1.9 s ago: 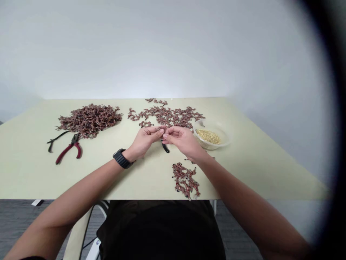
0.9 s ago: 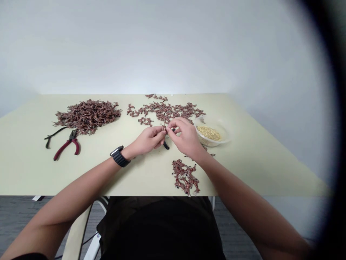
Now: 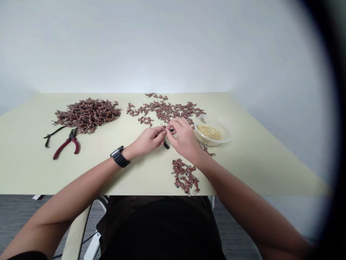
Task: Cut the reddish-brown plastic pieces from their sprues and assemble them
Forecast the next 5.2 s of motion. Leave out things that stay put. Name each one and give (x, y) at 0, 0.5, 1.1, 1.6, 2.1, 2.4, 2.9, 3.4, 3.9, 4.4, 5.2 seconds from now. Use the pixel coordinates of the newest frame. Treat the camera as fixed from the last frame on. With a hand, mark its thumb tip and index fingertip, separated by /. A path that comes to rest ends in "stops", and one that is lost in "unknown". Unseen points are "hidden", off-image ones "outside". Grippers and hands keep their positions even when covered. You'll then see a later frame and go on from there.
left hand: (168, 132)/(164, 141) (167, 134)/(163, 140) (168, 135)/(162, 143) (166, 133)/(165, 140) (163, 130)/(162, 131) (162, 131)/(162, 133) (163, 129)/(163, 135) (171, 129)/(169, 133) stops
right hand: (169, 129)/(167, 132) (166, 130)/(167, 132) (167, 130)/(169, 133) (167, 132)/(166, 127) (197, 116)/(195, 117) (204, 130)/(202, 131) (205, 128)/(205, 129) (176, 124)/(176, 127) (172, 127)/(171, 130) (169, 128)/(172, 133) (170, 126)/(172, 130)

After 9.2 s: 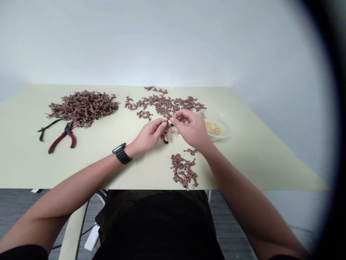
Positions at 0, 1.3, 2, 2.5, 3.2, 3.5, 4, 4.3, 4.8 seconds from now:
small reddish-brown plastic piece: (168, 125) (159, 122) (161, 122) (164, 121) (165, 122) stops
left hand: (168, 123)/(170, 128) (161, 119)/(163, 124) (162, 119)/(163, 124) (164, 118)/(163, 121) (167, 128)/(166, 124) (167, 128)/(164, 125) (168, 131)/(167, 128) (169, 129)/(169, 129) (168, 128)/(166, 129)
right hand: (172, 119)/(172, 121) (166, 127)/(158, 129) (166, 126)/(162, 129) (170, 121)/(171, 123) (168, 122)/(168, 125) stops

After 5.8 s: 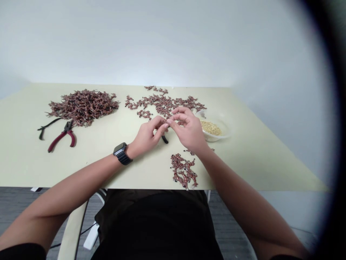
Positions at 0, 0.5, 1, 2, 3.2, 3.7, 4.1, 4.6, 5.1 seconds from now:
small reddish-brown plastic piece: (167, 123) (167, 123) (167, 123) (167, 124) (167, 123) (154, 116) (155, 117) (157, 119) (165, 124)
left hand: (168, 126)/(167, 127) (168, 129)/(167, 125) (168, 127)/(167, 127) (168, 131)/(167, 127) (167, 127)/(165, 125) (154, 110)/(156, 115) (155, 111)/(157, 116) (157, 113)/(158, 117) (164, 116)/(171, 122)
right hand: (169, 121)/(169, 123) (168, 120)/(168, 123) (167, 121)/(170, 125) (167, 123)/(172, 129) (167, 119)/(168, 125) (201, 119)/(199, 121) (207, 125)/(202, 126) (203, 123)/(203, 123) (181, 117)/(181, 118)

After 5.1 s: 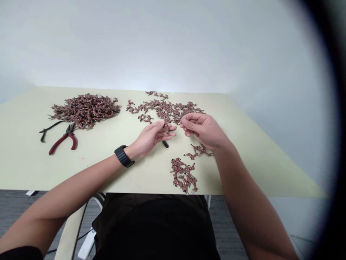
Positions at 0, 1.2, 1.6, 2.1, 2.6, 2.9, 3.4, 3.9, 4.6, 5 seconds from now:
left hand: (165, 120)/(171, 127) (172, 127)/(172, 127) (171, 127)/(172, 127) (171, 128)/(173, 128) (170, 132)/(170, 128) (169, 132)/(169, 128) (173, 131)/(174, 131) (169, 132)/(170, 128) (171, 130)/(172, 130) (168, 134)/(170, 128)
right hand: (182, 122)/(182, 123) (172, 124)/(173, 127) (172, 125)/(173, 127) (172, 125)/(173, 128) (171, 127)/(172, 130) (170, 126)/(171, 128) (171, 127)/(172, 128) (169, 125)/(171, 130) (170, 126)/(171, 129) (169, 126)/(173, 132)

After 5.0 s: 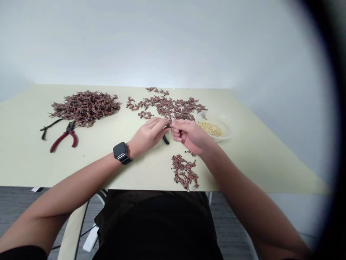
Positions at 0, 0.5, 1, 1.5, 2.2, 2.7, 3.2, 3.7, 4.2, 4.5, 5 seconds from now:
black-handled pliers: (165, 139) (165, 139) (165, 139) (165, 139) (165, 139) (165, 139) (174, 115) (171, 121) (173, 123) (179, 120) (175, 121)
small reddish-brown plastic piece: (169, 126) (169, 124) (169, 126) (169, 126) (170, 127) (155, 112) (156, 117) (164, 124) (167, 123) (163, 120) (158, 119)
left hand: (169, 131)/(171, 125) (170, 127)/(169, 126) (169, 133)/(171, 127) (171, 126)/(170, 129) (170, 133)/(169, 129) (160, 116)/(160, 112) (157, 114)/(160, 120) (167, 124)/(169, 128) (169, 125)/(173, 129) (163, 117)/(167, 122) (158, 112)/(163, 121)
right hand: (169, 122)/(174, 129) (172, 122)/(172, 123) (169, 125)/(174, 131) (174, 125)/(170, 127) (172, 128)/(173, 134) (166, 130)/(172, 136) (189, 109)/(186, 121) (171, 124)/(176, 116) (169, 126)/(173, 124) (174, 120)/(177, 125) (171, 126)/(173, 123)

